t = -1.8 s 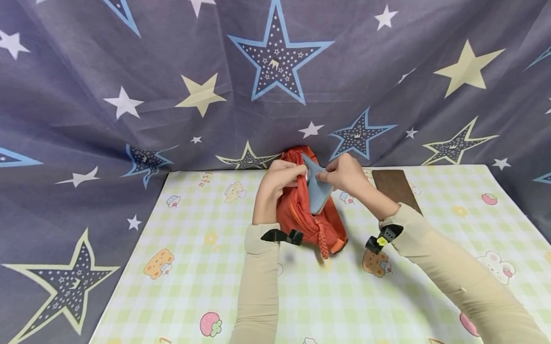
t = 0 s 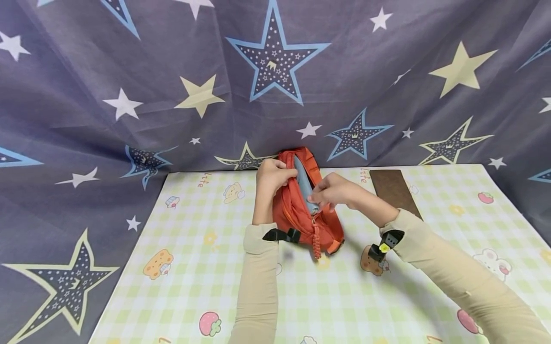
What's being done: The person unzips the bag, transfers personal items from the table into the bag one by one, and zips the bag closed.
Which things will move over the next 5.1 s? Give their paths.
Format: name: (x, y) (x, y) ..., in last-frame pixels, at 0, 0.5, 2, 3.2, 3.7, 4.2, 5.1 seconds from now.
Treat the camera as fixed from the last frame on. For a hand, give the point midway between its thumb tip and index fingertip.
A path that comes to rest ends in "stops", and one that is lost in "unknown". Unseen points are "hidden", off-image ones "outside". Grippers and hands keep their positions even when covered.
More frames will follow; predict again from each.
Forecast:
right hand: (302, 198) (300, 200) (304, 200) (317, 203) (315, 205) (314, 209) (310, 206)

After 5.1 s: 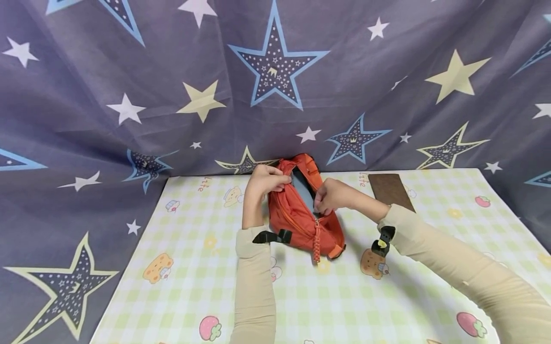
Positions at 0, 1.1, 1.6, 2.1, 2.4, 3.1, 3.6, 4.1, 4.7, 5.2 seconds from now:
brown leather long wallet: (391, 190) (391, 190) (391, 190) (391, 190) (391, 190) (391, 190) (398, 200) stops
right hand: (310, 209) (352, 164) (379, 172) (391, 182) (392, 189) (391, 196) (392, 196) (391, 196) (394, 196) (396, 196)

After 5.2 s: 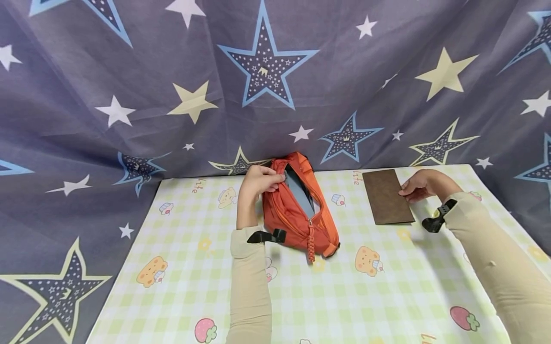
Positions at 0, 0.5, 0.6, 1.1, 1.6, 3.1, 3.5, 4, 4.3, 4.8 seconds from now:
brown leather long wallet: (387, 197) (385, 197) (385, 197) (380, 196) (377, 193) (357, 181) (344, 181) (335, 182) (330, 186) (326, 195)
right hand: (390, 193) (390, 192) (390, 192) (384, 190) (383, 188) (359, 174) (348, 170) (333, 168) (327, 170) (317, 177)

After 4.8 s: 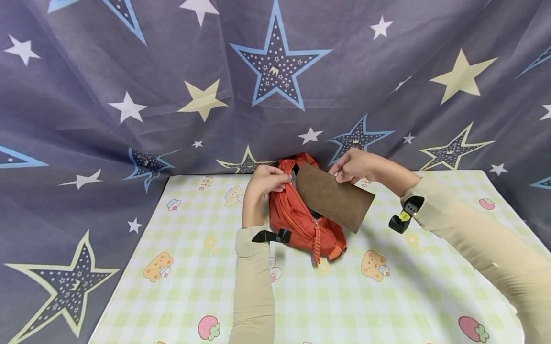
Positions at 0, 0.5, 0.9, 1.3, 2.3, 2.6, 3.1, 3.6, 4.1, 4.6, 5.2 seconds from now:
brown leather long wallet: (334, 197) (330, 202) (327, 204) (329, 199) (324, 190) (323, 197) (319, 192) (318, 194) (316, 189) (313, 188) (310, 188)
right hand: (325, 178) (320, 185) (322, 190) (327, 184) (323, 177) (323, 186) (319, 181) (324, 188) (321, 181) (314, 182) (310, 186)

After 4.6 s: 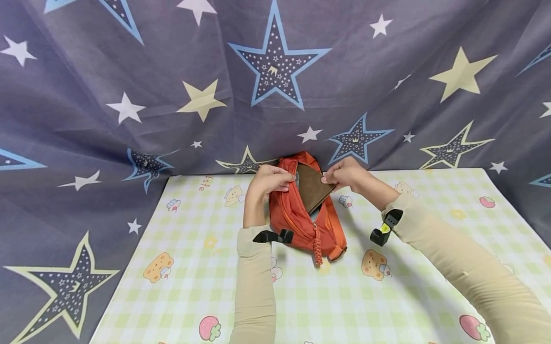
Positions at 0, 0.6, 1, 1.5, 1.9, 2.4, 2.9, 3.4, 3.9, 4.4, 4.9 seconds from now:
right hand: (314, 182) (310, 185) (310, 185) (308, 190) (305, 191) (302, 199) (306, 202) (307, 203) (308, 205) stops

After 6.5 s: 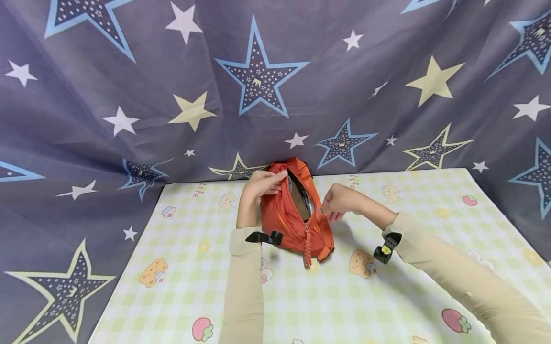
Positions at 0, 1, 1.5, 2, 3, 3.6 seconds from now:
red-orange waist bag: (295, 216) (292, 216) (293, 212) (301, 209) (309, 196) (307, 196)
brown leather long wallet: (299, 199) (299, 200) (299, 198) (304, 192) (314, 182) (312, 179)
left hand: (278, 175) (277, 166) (274, 169) (263, 170) (262, 185) (261, 176)
right hand: (316, 213) (311, 238) (310, 235) (331, 211) (342, 171) (339, 172)

